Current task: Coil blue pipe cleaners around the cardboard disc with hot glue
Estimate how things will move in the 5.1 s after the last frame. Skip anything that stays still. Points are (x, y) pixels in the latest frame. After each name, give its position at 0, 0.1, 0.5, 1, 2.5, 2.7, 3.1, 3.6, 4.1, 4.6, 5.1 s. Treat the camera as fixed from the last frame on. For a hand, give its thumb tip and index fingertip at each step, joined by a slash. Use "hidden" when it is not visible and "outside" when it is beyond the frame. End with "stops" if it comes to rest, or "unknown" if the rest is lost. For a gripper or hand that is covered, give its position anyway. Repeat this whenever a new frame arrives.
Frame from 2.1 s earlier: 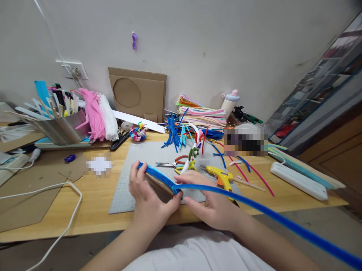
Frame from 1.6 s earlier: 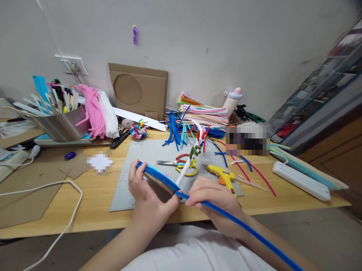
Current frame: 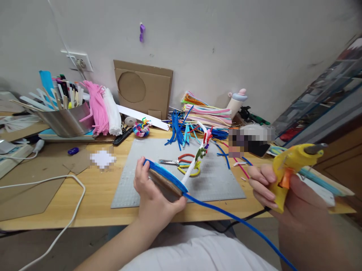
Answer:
blue-rimmed cardboard disc with white stem: (166, 181) (169, 183) (176, 183) (177, 183) (173, 177) stops
long blue pipe cleaner: (235, 218) (238, 220) (235, 219) (227, 215) (214, 200) (214, 200) (215, 199) (213, 199) (217, 202) (220, 204) (236, 214)
yellow hot glue gun: (290, 166) (274, 172) (236, 180) (224, 188) (230, 190) (230, 191) (231, 193) (229, 191) (234, 197) (234, 200) (254, 197)
left hand: (181, 192)/(149, 162) (184, 192)/(156, 162) (194, 194)/(167, 164) (197, 194)/(170, 165) (192, 188)/(160, 158) stops
right hand: (288, 172)/(270, 185) (256, 178)/(247, 179) (220, 188)/(219, 187) (211, 193)/(215, 198) (218, 193)/(229, 204) (219, 194)/(229, 205) (221, 198)/(232, 208) (217, 195)/(224, 205) (223, 201)/(234, 211) (223, 208)/(231, 211) (238, 202)/(238, 203)

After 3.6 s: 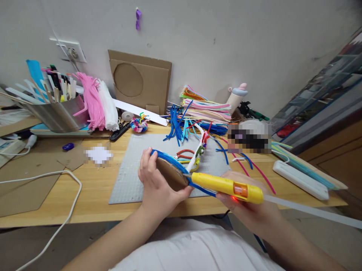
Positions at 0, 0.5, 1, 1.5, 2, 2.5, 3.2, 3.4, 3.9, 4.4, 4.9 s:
long blue pipe cleaner: (212, 194) (215, 197) (219, 199) (235, 209) (241, 208) (243, 207) (252, 164) (250, 158) (215, 146) (203, 143) (194, 138)
yellow hot glue gun: (228, 187) (233, 192) (233, 196) (253, 192) (241, 173) (226, 170) hidden hidden hidden hidden hidden
right hand: (216, 191)/(223, 200) (222, 196)/(233, 206) (222, 203)/(229, 206) (238, 197)/(237, 198) (237, 175)/(234, 174) (224, 186)/(221, 177) (219, 162)/(205, 179) (205, 156)/(193, 175) (182, 151)/(179, 172) (177, 148)/(172, 164) (175, 147)/(165, 154)

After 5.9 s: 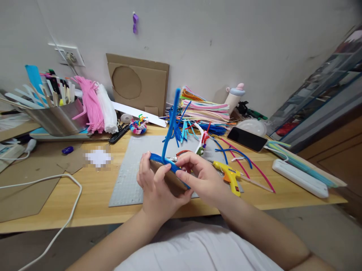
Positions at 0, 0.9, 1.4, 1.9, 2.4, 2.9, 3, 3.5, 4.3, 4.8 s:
blue-rimmed cardboard disc with white stem: (170, 174) (169, 173) (169, 175) (170, 176) (168, 175) (170, 176) (170, 176) (174, 176) (177, 176) (178, 175)
long blue pipe cleaner: (170, 132) (163, 129) (166, 132) (167, 132) (161, 131) (164, 131) (166, 132) (193, 136) (215, 138) (212, 136)
yellow hot glue gun: (229, 174) (229, 174) (229, 174) (229, 174) (229, 173) (227, 172) (229, 169) (271, 176) (226, 169) (222, 169)
left hand: (188, 183)/(169, 166) (182, 180)/(165, 163) (185, 183)/(167, 167) (187, 185)/(169, 168) (186, 184)/(167, 168) (186, 184)/(168, 168) (187, 185)/(169, 169) (196, 187)/(184, 171) (203, 188)/(194, 175) (201, 188)/(196, 175)
right hand: (177, 172)/(177, 166) (181, 174)/(177, 168) (176, 172)/(180, 170) (219, 161)/(215, 161) (225, 177)/(238, 187) (226, 180)/(231, 182) (229, 178)/(231, 178) (276, 178)/(260, 183) (217, 179)/(213, 180) (214, 177)/(213, 180)

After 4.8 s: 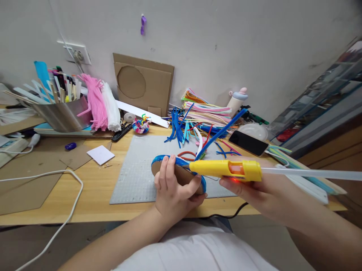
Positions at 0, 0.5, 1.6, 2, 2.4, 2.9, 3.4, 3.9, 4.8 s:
blue-rimmed cardboard disc with white stem: (180, 175) (180, 175) (179, 174) (179, 174) (179, 173) (176, 172) (172, 172) (170, 169) (169, 177)
long blue pipe cleaner: (215, 138) (218, 140) (218, 140) (218, 140) (218, 139) (206, 133) (185, 130) (175, 128) (176, 132)
yellow hot glue gun: (227, 169) (227, 169) (238, 172) (236, 172) (253, 167) (276, 161) (224, 169) stops
left hand: (202, 189)/(199, 175) (202, 188)/(198, 174) (203, 188)/(196, 174) (204, 189)/(197, 175) (204, 190)/(196, 176) (200, 186)/(191, 170) (195, 184)/(181, 169) (187, 177)/(176, 162) (172, 160)/(169, 149)
right hand: (218, 177)/(216, 181) (217, 176)/(212, 179) (229, 181)/(220, 180) (229, 182)/(231, 187) unknown

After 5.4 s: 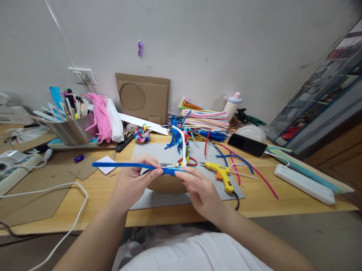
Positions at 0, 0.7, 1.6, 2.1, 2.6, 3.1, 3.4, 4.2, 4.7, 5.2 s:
blue-rimmed cardboard disc with white stem: (167, 181) (167, 180) (168, 179) (168, 182) (177, 194) (177, 191) (175, 191) (173, 188) (164, 181) (162, 180)
long blue pipe cleaner: (136, 165) (138, 170) (138, 174) (141, 187) (146, 206) (146, 206) (148, 207) (144, 203) (125, 188) (124, 187)
left hand: (162, 167)/(158, 169) (159, 168)/(157, 172) (159, 168)/(153, 174) (163, 176)/(158, 183) (166, 196)/(163, 201) (168, 194)/(164, 200) (169, 195)/(166, 200) (164, 190)/(159, 197) (143, 177)/(137, 183) (141, 177)/(134, 182)
right hand: (189, 184)/(174, 175) (190, 182)/(174, 173) (188, 181)/(182, 163) (185, 191)/(181, 173) (187, 193)/(181, 186) (183, 193)/(181, 186) (177, 187)/(181, 187) (186, 182)/(177, 180) (191, 173)/(183, 167) (198, 181)/(202, 156)

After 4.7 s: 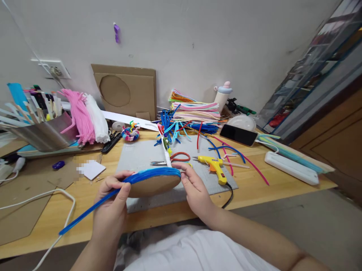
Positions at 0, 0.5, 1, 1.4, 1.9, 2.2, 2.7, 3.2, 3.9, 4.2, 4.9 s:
blue-rimmed cardboard disc with white stem: (153, 183) (151, 182) (159, 187) (161, 182) (157, 182) (158, 182) (158, 183) (157, 185) stops
long blue pipe cleaner: (107, 197) (106, 196) (132, 210) (132, 199) (132, 188) (134, 187) (132, 191) (163, 197) (155, 206) (141, 201) (139, 200)
left hand: (128, 181)/(122, 189) (125, 182)/(119, 188) (157, 189)/(153, 196) (155, 183)/(157, 185) (146, 189)/(147, 170) (154, 190)/(150, 173) (154, 189)/(151, 179) (159, 214)/(165, 211) (148, 217)/(148, 218) (140, 204)/(141, 204) (140, 200)/(139, 203)
right hand: (182, 171)/(174, 165) (189, 180)/(193, 153) (168, 210)/(159, 181) (171, 192)/(160, 175) (172, 181)/(161, 169) (175, 179)/(163, 167) (176, 182)/(161, 170) (178, 184)/(163, 172) (179, 185)/(165, 173) (179, 184)/(165, 173) (172, 182)/(163, 176)

